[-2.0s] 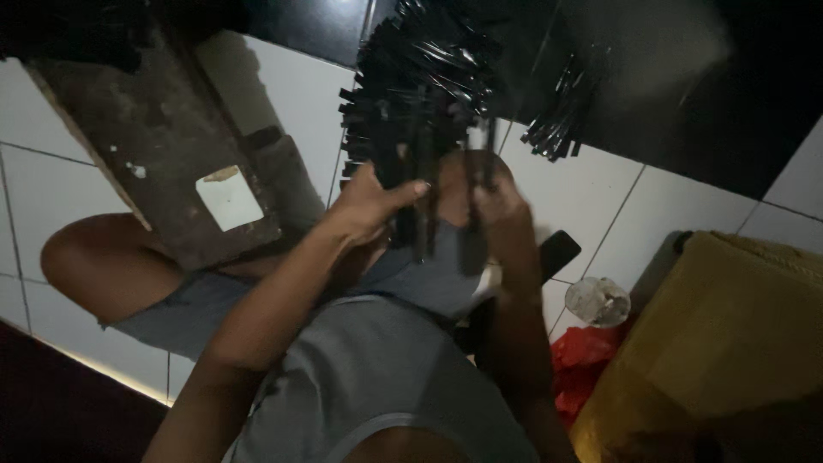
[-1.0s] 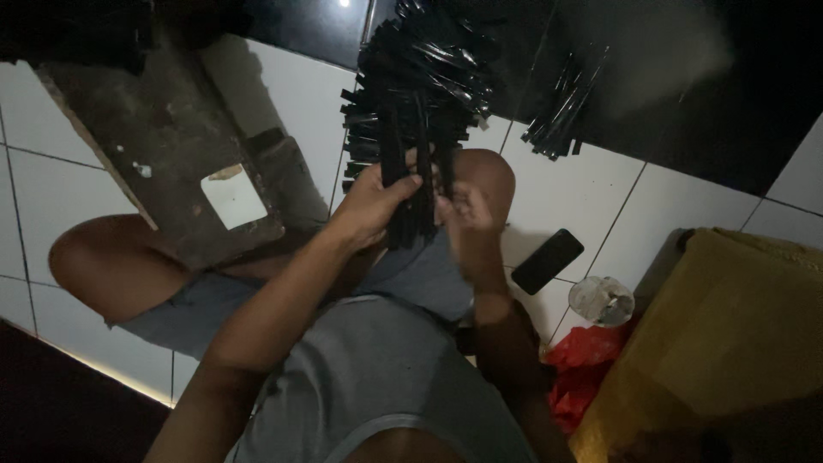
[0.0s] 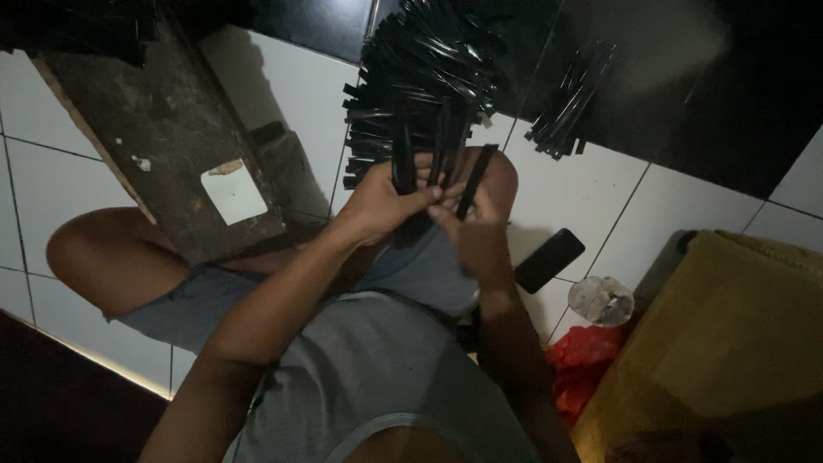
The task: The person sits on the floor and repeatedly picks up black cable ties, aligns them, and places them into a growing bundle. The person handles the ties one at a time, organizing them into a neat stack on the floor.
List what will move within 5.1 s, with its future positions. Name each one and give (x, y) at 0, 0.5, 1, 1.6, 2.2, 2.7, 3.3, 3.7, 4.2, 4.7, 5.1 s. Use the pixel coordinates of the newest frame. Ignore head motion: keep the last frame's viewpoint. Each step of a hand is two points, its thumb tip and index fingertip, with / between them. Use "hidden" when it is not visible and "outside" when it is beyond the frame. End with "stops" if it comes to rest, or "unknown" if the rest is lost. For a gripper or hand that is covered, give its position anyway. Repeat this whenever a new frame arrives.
handful of black cable ties: (419, 174) (411, 171) (404, 176) (415, 170) (415, 168) (410, 171) (406, 170) (410, 173) (402, 177) (399, 179) (406, 173)
left hand: (438, 194)/(444, 163) (429, 187)/(437, 170) (429, 185)/(433, 172) (435, 184)/(438, 162) (440, 184)/(437, 161) (436, 178)/(435, 155) (417, 174)/(428, 150) (426, 178)/(431, 146) (420, 178)/(423, 148) (421, 178)/(423, 144) (437, 184)/(439, 150)
right hand: (433, 209)/(443, 194) (485, 185)/(489, 174) (569, 130)/(595, 116) (437, 212)/(444, 196) (438, 203)/(447, 191) (465, 190)/(475, 183) (576, 126)/(593, 126) (532, 145)/(553, 134) (518, 109)/(534, 91) (579, 120)/(597, 107) (430, 201)/(442, 180)

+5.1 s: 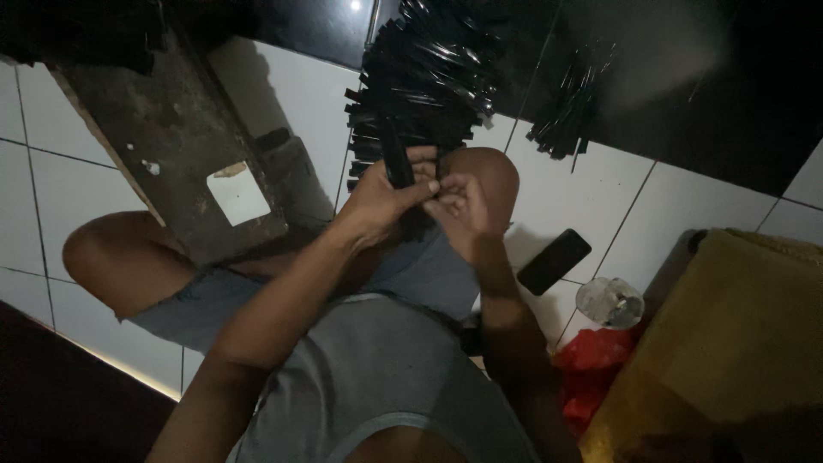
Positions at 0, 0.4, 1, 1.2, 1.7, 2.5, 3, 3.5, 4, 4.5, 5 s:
left hand: (436, 186)/(438, 153) (440, 193)/(448, 166) (403, 177)/(401, 141) (404, 180)/(400, 131) (421, 190)/(425, 149) (430, 188)/(430, 168) (427, 187)/(432, 171) (424, 181)/(428, 162) (423, 175)/(434, 163) (427, 179)/(440, 161) (411, 178)/(414, 154)
right hand: (431, 204)/(442, 183) (449, 204)/(459, 187) (577, 131)/(603, 123) (530, 156)/(543, 145) (427, 204)/(435, 196) (427, 213)/(444, 197) (459, 193)/(462, 187) (577, 133)/(595, 129) (539, 167)/(548, 160) (433, 216)/(427, 211) (567, 138)/(570, 139)

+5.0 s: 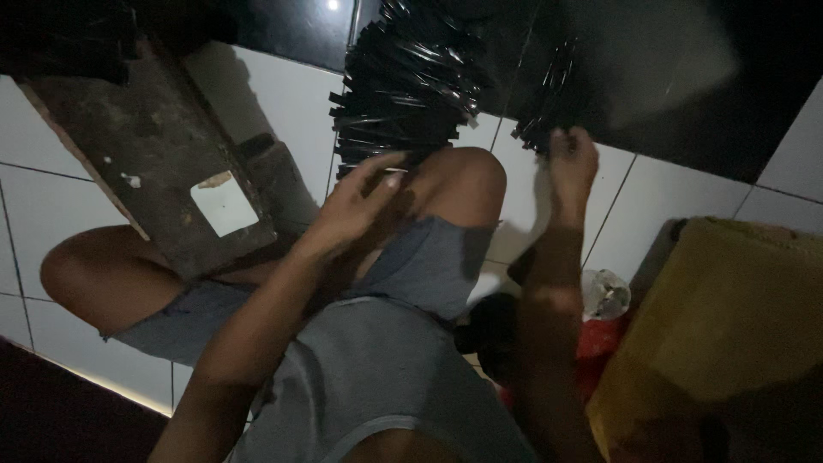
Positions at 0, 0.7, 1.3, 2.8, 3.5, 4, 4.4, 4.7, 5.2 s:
small stack of black cable ties: (550, 100) (550, 100) (550, 100) (550, 100) (550, 100) (583, 100) (625, 126) (621, 142) (595, 134)
left hand: (397, 180)/(400, 155) (248, 131)/(251, 115) (251, 130)/(256, 116) (254, 136)/(259, 123) (273, 135)/(278, 125) (278, 138)/(281, 129) (282, 141)/(286, 135) (279, 132)/(282, 123) (276, 129)/(279, 119)
right hand: (552, 134)/(554, 134) (466, 42)/(451, 19) (463, 44)/(470, 29) (440, 29)/(442, 18) (561, 116)/(566, 104) (544, 105)/(617, 101) (582, 125)/(642, 113) (569, 114)/(629, 104) (421, 61)/outside

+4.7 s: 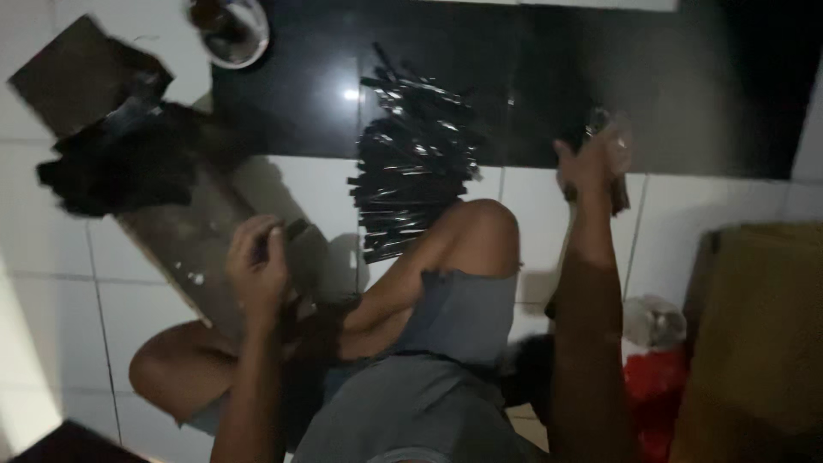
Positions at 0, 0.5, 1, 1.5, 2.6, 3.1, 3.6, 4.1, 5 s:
small stack of black cable ties: (597, 163) (558, 161) stops
thick bunch of black cable ties: hidden (403, 90) (386, 107) (395, 66) (365, 219) (368, 218) (360, 214) (363, 222) (382, 211)
left hand: (274, 229)/(275, 221) (269, 228)/(271, 220) (269, 228)/(272, 218) (266, 225)/(268, 215) (381, 230)/(386, 207) (388, 225)/(386, 208) (377, 219)/(371, 200) (378, 228)/(372, 214) (404, 219)/(395, 211)
right hand: (550, 142)/(608, 119) (399, 129)/(435, 66) (396, 147)/(401, 105) (403, 103)/(412, 52) (411, 183)/(407, 185) (428, 180)/(423, 175) (440, 152)/(441, 142) (537, 67)/(528, 72) (442, 164)/(443, 150)

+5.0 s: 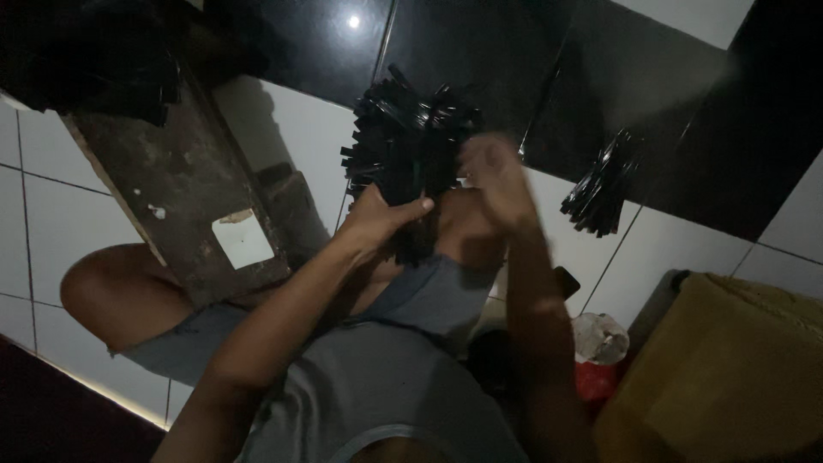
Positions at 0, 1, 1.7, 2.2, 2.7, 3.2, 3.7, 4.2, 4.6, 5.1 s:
left hand: (429, 205)/(418, 194) (433, 201)/(428, 192) (417, 198)/(422, 196) (405, 193)/(409, 187) (425, 212)/(419, 201) (426, 211)/(418, 190) (414, 199)/(417, 189) (421, 201)/(426, 195) (430, 205)/(434, 204) (413, 192)/(417, 185)
right hand: (475, 157)/(477, 143) (447, 172)/(459, 158) (542, 98)/(572, 89) (437, 193)/(453, 177) (427, 195)/(430, 186) (464, 175)/(459, 169) (543, 103)/(574, 91) (448, 183)/(451, 178) (449, 181)/(443, 184) (575, 110)/(573, 101)

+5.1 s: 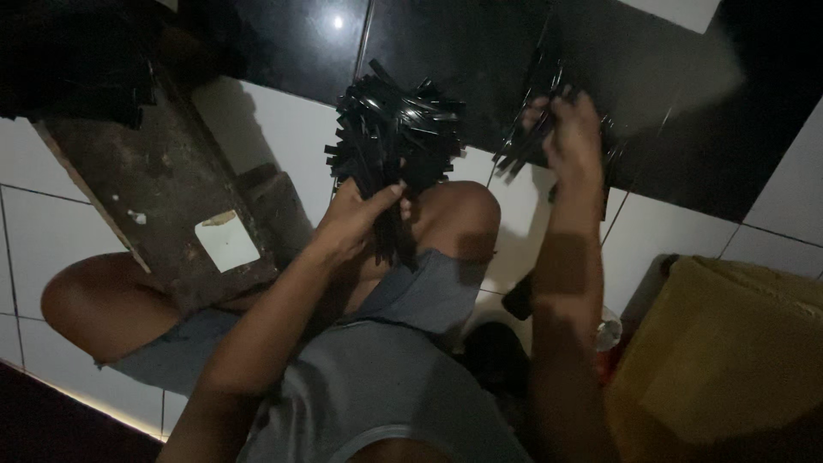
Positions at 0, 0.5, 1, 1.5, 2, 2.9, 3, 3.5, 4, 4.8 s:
left hand: (400, 189)/(403, 181) (406, 196)/(409, 173) (410, 201)/(409, 179) (416, 204)/(411, 185) (416, 203)/(412, 195) (410, 198)/(411, 179) (410, 196)/(411, 178) (404, 184)/(401, 181) (407, 184)/(407, 171) (406, 196)/(397, 193)
right hand: (558, 101)/(556, 93) (455, 149)/(455, 135) (424, 177)/(429, 176) (424, 184)/(432, 170) (431, 185)/(435, 170) (429, 169)/(428, 166) (439, 164)/(437, 165) (403, 201)/(411, 181) (466, 167)/(471, 153) (531, 93)/(573, 79)

